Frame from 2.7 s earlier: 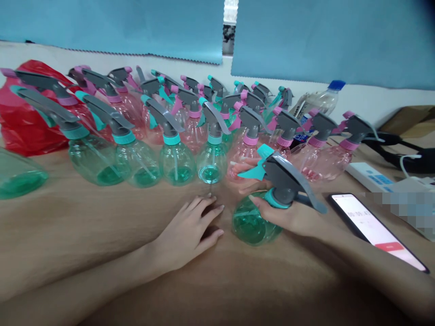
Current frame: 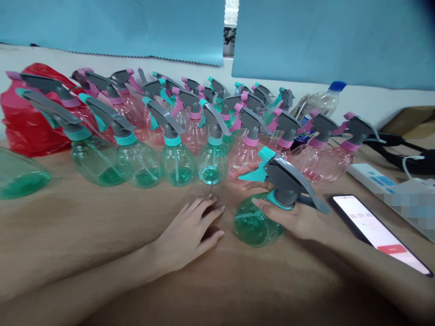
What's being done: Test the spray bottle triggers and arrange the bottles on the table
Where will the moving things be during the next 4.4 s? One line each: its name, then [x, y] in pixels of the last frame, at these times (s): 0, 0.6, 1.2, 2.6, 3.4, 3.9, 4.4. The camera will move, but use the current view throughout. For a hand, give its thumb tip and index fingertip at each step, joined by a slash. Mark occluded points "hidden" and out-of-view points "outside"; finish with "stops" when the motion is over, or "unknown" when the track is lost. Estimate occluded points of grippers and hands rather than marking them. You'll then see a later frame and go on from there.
green spray bottle with grey and teal trigger: [264, 215] [264, 214] [265, 214] [264, 214] [188, 227] [39, 240] [16, 196]
left hand: [222, 232]/[224, 211] [221, 232]/[225, 211] [222, 231]/[224, 210] [221, 231]/[224, 210] [202, 253]/[189, 198] [73, 249]/[48, 216] [30, 206]/outside
right hand: [256, 200]/[235, 180] [256, 201]/[236, 187] [259, 200]/[257, 210] [253, 197]/[238, 194] [154, 214]/[162, 192] outside/[9, 201] [42, 193]/[80, 159]

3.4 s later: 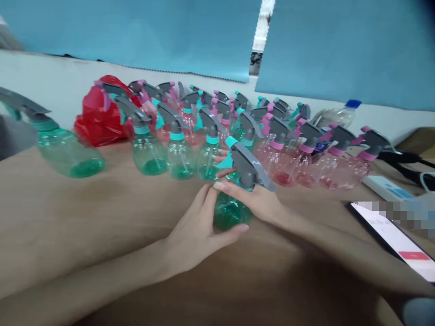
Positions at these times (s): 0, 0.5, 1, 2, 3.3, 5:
green spray bottle with grey and teal trigger: [235, 201] [126, 199] [95, 170] [108, 157] [106, 149] [106, 149]
green spray bottle with grey and teal trigger: [148, 150] [148, 150] [148, 150] [146, 157] [148, 196] [275, 199]
left hand: [243, 225]/[233, 180] [140, 213]/[124, 184] [102, 179]/[81, 158] [116, 166]/[88, 142] [145, 224]/[131, 182] [250, 232]/[247, 198]
right hand: [215, 184]/[214, 173] [88, 199]/[111, 167] [125, 166]/[143, 146] [128, 156]/[146, 139] [127, 216]/[142, 180] [271, 183]/[258, 164]

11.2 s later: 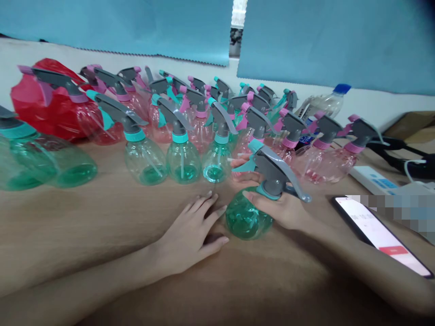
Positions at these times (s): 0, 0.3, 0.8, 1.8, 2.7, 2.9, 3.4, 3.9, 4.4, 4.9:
right hand: [245, 195]/[235, 156] [244, 194]/[231, 169] [245, 193]/[236, 189] unknown

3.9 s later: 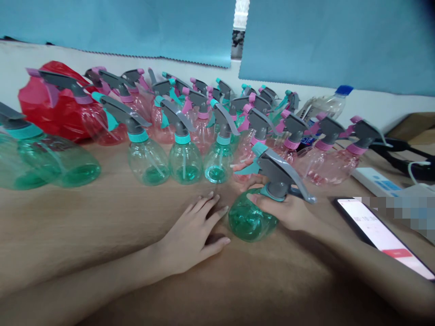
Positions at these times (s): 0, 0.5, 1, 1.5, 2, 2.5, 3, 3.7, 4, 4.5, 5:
right hand: [249, 198]/[242, 185] [252, 196]/[248, 193] unknown

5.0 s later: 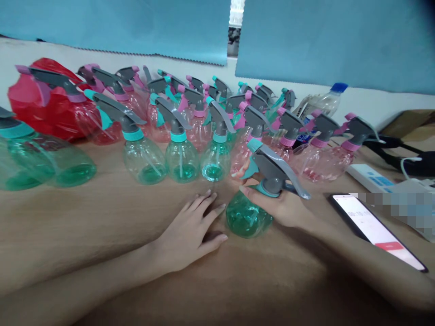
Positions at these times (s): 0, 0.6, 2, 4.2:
green spray bottle with grey and teal trigger: [252, 206] [240, 213] [83, 174] [99, 156]
green spray bottle with grey and teal trigger: [143, 157] [143, 157] [136, 165] [276, 226]
left hand: [226, 238]/[225, 207] [228, 243]/[226, 198] [97, 180]/[73, 152] [267, 260]/[272, 200]
right hand: [242, 189]/[240, 179] [224, 192]/[222, 175] [117, 173]/[143, 143] [267, 205]/[264, 203]

